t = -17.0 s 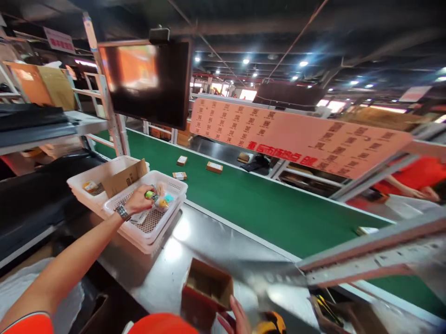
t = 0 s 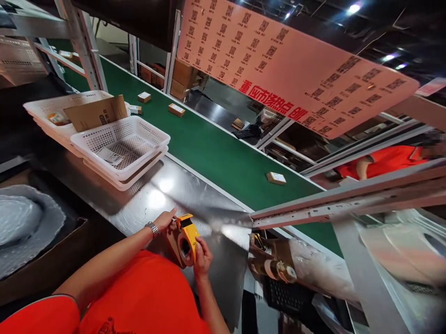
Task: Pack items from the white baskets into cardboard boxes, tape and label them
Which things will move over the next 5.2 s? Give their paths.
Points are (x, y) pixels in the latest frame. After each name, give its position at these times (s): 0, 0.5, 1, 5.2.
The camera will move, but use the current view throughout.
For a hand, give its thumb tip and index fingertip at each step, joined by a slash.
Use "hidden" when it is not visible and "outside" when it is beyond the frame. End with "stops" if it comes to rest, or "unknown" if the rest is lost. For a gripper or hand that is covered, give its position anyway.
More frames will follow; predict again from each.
small cardboard box: (174, 243) (171, 243) (174, 238) (185, 236)
yellow tape dispenser: hidden (186, 243) (190, 249) (233, 278)
left hand: (180, 209)/(176, 221) (171, 209)/(166, 215) (168, 222)/(166, 223) outside

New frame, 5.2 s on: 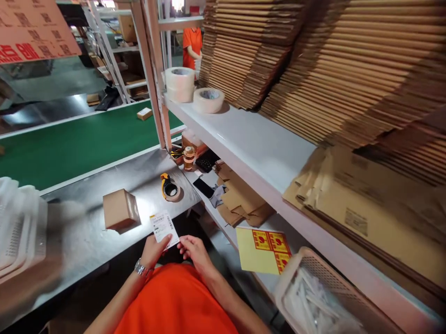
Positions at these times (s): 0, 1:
white shipping label: (164, 229) (181, 237)
left hand: (174, 235)/(169, 244) (185, 240)/(174, 226)
right hand: (179, 238)/(177, 244) (191, 241)/(189, 249)

